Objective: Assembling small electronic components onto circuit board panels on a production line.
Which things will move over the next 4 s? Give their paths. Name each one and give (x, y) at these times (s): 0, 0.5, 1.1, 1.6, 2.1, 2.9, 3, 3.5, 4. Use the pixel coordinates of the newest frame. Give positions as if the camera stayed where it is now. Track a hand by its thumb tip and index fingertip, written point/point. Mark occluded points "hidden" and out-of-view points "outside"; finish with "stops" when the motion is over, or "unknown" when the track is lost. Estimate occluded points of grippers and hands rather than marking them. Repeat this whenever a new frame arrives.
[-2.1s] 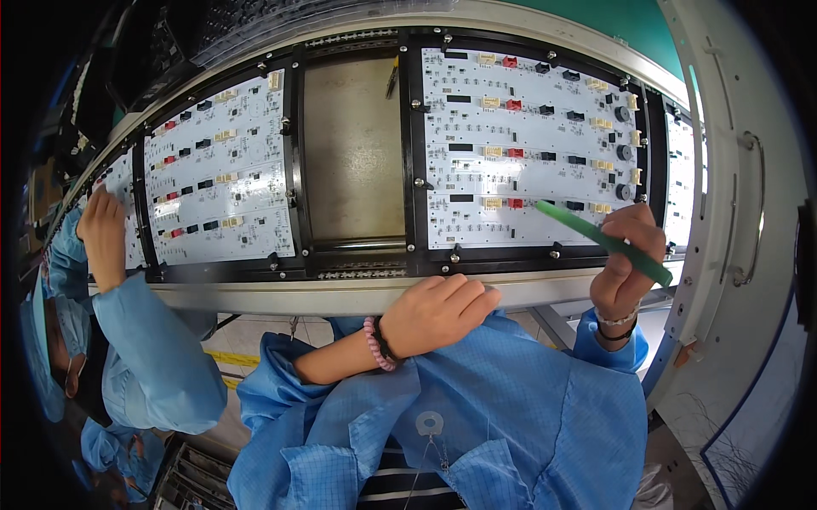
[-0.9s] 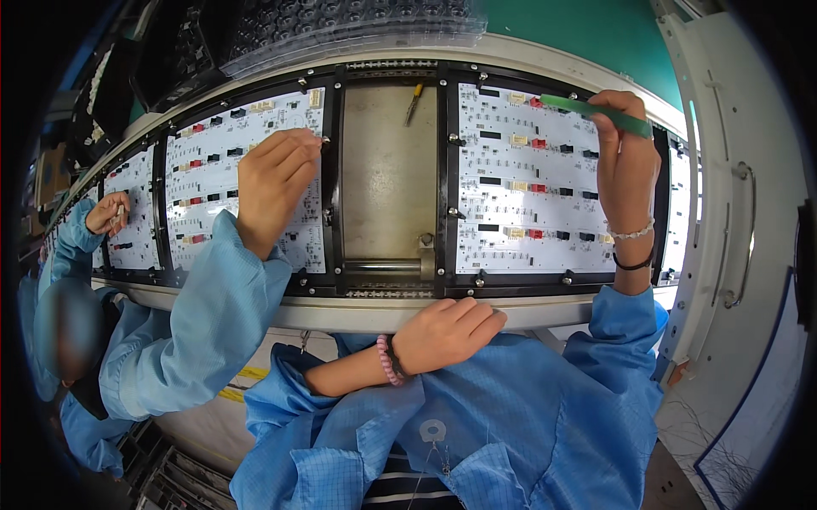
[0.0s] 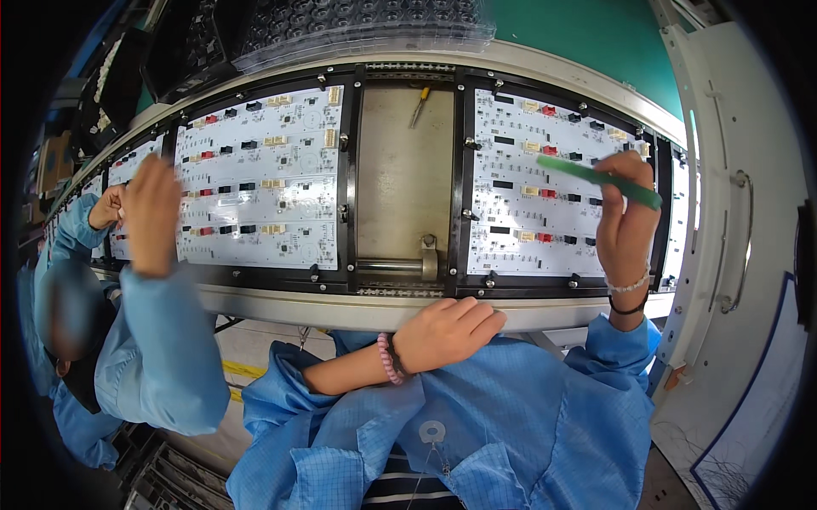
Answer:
green plastic stick tool: (600, 178) (590, 257) (612, 148) (648, 174) outside outside outside (357, 57) (299, 112)
round black buzzer: hidden hidden hidden hidden hidden hidden outside (293, 68) (304, 122)
left hand: (488, 325)/(500, 313) (484, 323)/(495, 315) (473, 323)/(486, 313) (468, 330)/(478, 319) (413, 361)/(424, 350) (177, 69)/(181, 62) (184, 75)/(186, 68) (173, 66)/(171, 62) (189, 218)/(199, 200)
right hand: (598, 171)/(601, 169) (581, 253)/(590, 244) (614, 150)/(617, 148) (668, 179)/(661, 166) outside outside outside (292, 57)/(287, 59) (314, 128)/(296, 108)

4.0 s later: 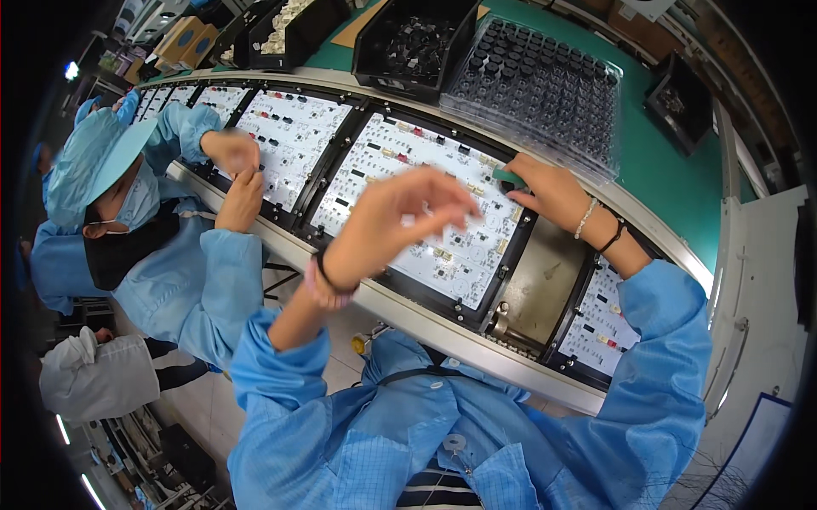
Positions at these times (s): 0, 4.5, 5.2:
green plastic stick tool: (508, 177) hidden (579, 277)
small black rectangular component: hidden (416, 354) (347, 243)
left hand: (466, 217)/(471, 208) (403, 361)/(417, 346) (342, 257)/(344, 238)
right hand: (513, 195)/(509, 173) (672, 312)/(663, 316) (547, 276)/(552, 281)

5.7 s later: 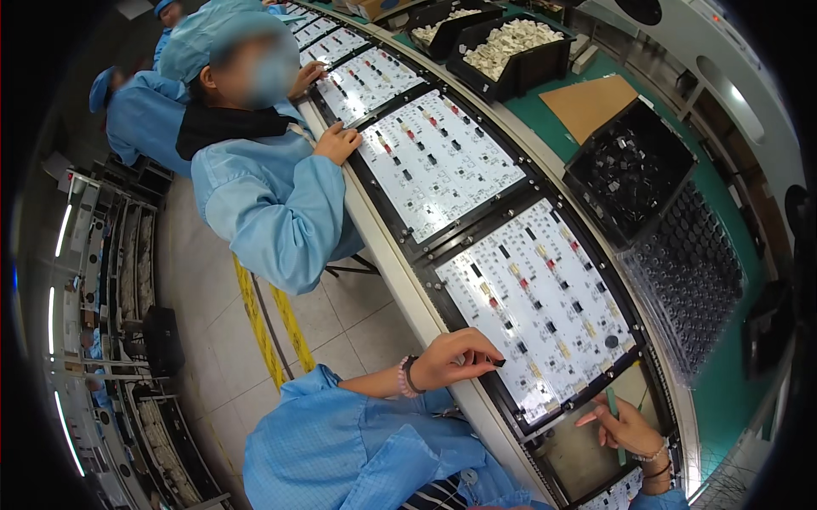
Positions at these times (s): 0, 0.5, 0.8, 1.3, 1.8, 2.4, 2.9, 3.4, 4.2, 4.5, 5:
green plastic stick tool: (617, 423) (676, 409) (715, 394) (778, 358) (688, 242) (686, 238) (698, 311) (601, 406) (620, 370) (602, 372) (609, 386)
round black buzzer: hidden hidden hidden hidden hidden hidden (687, 276) (579, 382) (607, 368) (591, 365) (589, 364)
small black rectangular component: (499, 363) (491, 351) (489, 348) (540, 327) (610, 323) (610, 322) hidden hidden hidden hidden hidden
left hand: (489, 370)/(498, 356) (483, 356)/(488, 342) (481, 354)/(487, 340) (530, 329)/(541, 312) (601, 329)/(609, 321) (603, 327)/(610, 318) (629, 267)/(643, 254) (582, 159)/(587, 155) (586, 152)/(583, 143) (586, 144)/(584, 138) (595, 294)/(609, 294)

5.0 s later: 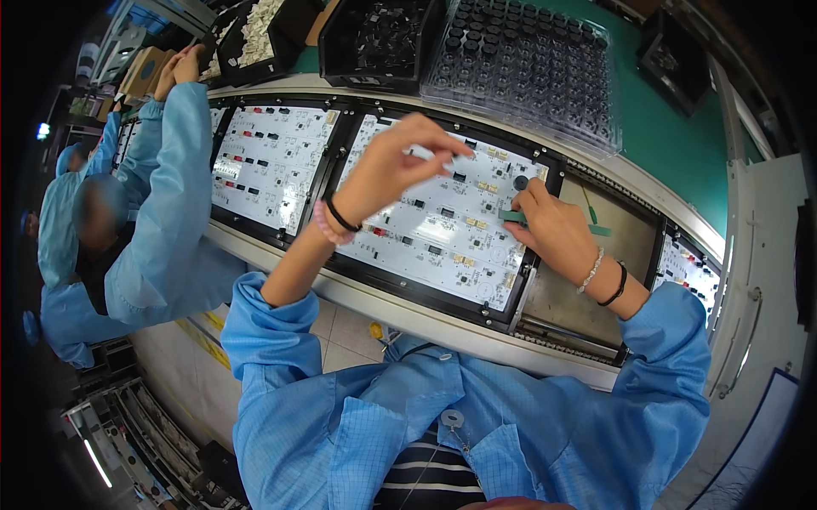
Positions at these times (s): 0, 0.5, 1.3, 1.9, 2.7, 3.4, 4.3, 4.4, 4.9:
green plastic stick tool: (551, 223) (564, 163) (555, 69) (550, 64) (485, 23) (529, 245) (540, 254) (544, 257) (554, 142)
small black rectangular component: (454, 157) (498, 198) hidden hidden hidden hidden hidden hidden hidden
small black rectangular component: hidden hidden hidden hidden hidden hidden (458, 209) (469, 218) (489, 231)
left hand: (448, 153)/(462, 143) (495, 205)/(505, 198) (492, 211)/(492, 198) (489, 211)/(496, 198) (366, 31)/(361, 19) (356, 29)/(363, 21) (450, 213)/(454, 198) (460, 222)/(464, 208) (483, 240)/(488, 226)
right hand: (513, 226)/(521, 210) (559, 168)/(556, 152) (556, 75)/(550, 72) (551, 69)/(548, 66) (488, 31)/(489, 16) (505, 257)/(505, 234) (502, 258)/(514, 240) (500, 260)/(515, 240) (539, 145)/(554, 137)

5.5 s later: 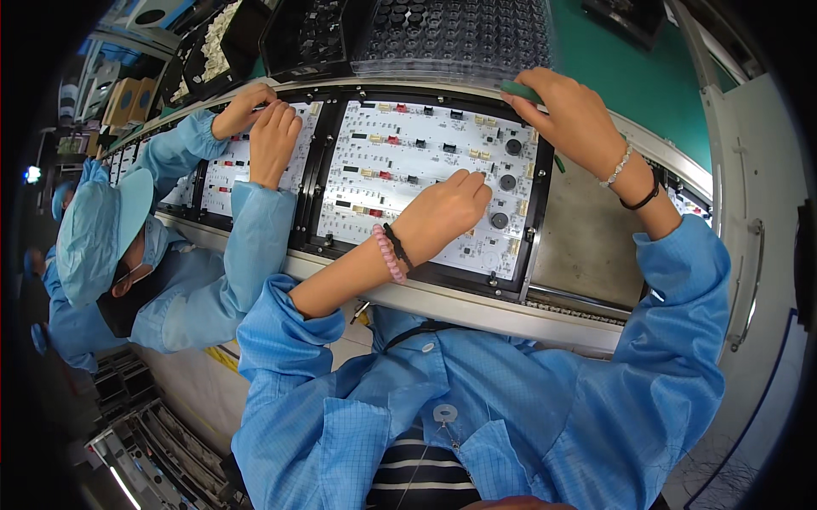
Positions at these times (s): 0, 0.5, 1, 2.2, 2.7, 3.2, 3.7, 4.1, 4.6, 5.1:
green plastic stick tool: (523, 93) (507, 56) (425, 19) (524, 225) (523, 261) (523, 256) (523, 256) (546, 229) (556, 225) (544, 224)
round black buzzer: hidden hidden hidden (503, 224) (499, 243) (493, 251) stops
small black rectangular component: hidden hidden hidden (400, 124) (461, 243) (476, 242) (479, 241) hidden hidden hidden
left hand: (478, 213)/(482, 198) (477, 213)/(483, 198) (335, 47)/(336, 35) (391, 128)/(400, 106) (449, 251)/(461, 235) (466, 250)/(473, 238) (472, 246)/(478, 234) (470, 243)/(476, 230) (472, 246)/(481, 232) (442, 260)/(456, 247)
right hand: (512, 99)/(521, 87) (499, 66)/(507, 57) (423, 25)/(421, 11) (508, 235)/(507, 211) (505, 266)/(492, 238) (503, 260)/(488, 232) (503, 265)/(499, 244) (536, 237)/(532, 214) (546, 231)/(544, 210) (534, 231)/(540, 216)

